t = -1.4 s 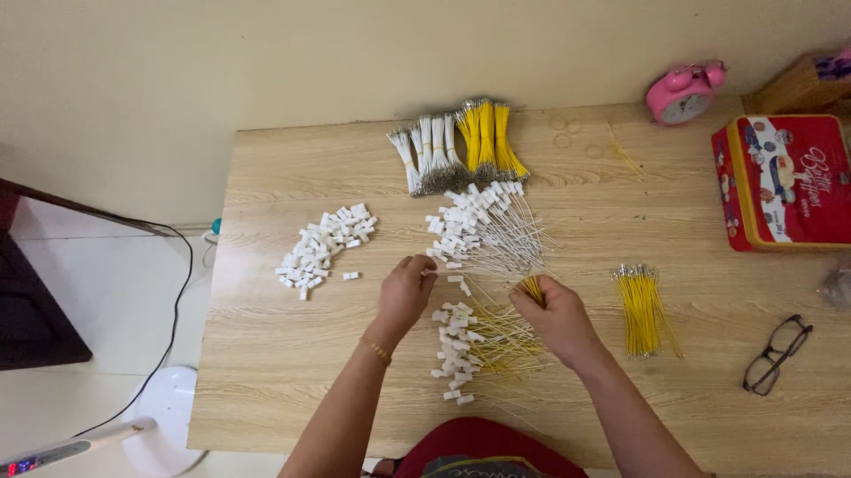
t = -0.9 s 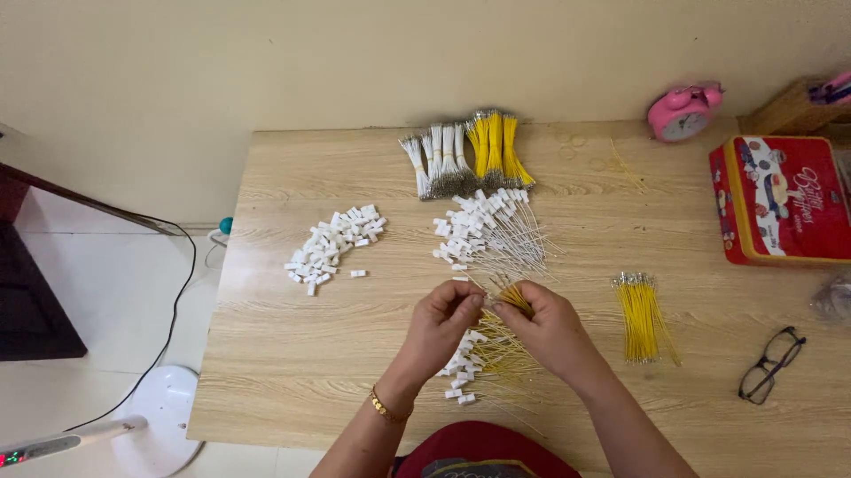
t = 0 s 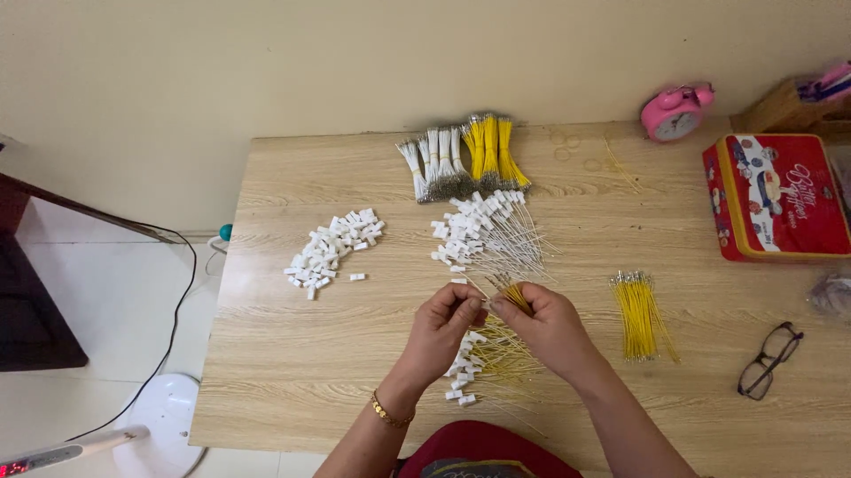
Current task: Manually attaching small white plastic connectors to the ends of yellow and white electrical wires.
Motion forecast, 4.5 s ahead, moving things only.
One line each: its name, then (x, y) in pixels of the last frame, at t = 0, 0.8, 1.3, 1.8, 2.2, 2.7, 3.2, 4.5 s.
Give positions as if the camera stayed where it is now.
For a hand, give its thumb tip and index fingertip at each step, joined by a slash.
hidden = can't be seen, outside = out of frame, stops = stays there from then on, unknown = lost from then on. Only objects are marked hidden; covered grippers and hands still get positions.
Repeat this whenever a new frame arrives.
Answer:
small bunch of yellow wires: (513, 295) (517, 296) (512, 298) (506, 303) (500, 313) (508, 315) (534, 294) (520, 303)
white connector with white wire: (481, 304) (476, 299) (479, 303) (476, 304) (478, 318) (484, 327) (484, 327) hidden
white connector with white wire: hidden hidden hidden hidden hidden hidden (441, 260) (483, 302)
left hand: (476, 301)/(481, 299) (464, 301)/(467, 288) (470, 305)/(473, 289) (467, 305)/(471, 292) (470, 320)/(474, 308) (441, 270)/(449, 259) (439, 265)/(440, 253) (470, 301)/(479, 291)
right hand: (496, 307)/(495, 312) (500, 307)/(507, 302) (503, 311)/(504, 308) (499, 312)/(503, 312) (496, 325)/(501, 325) (502, 320)/(502, 318) (516, 303)/(516, 304) (507, 314)/(505, 305)

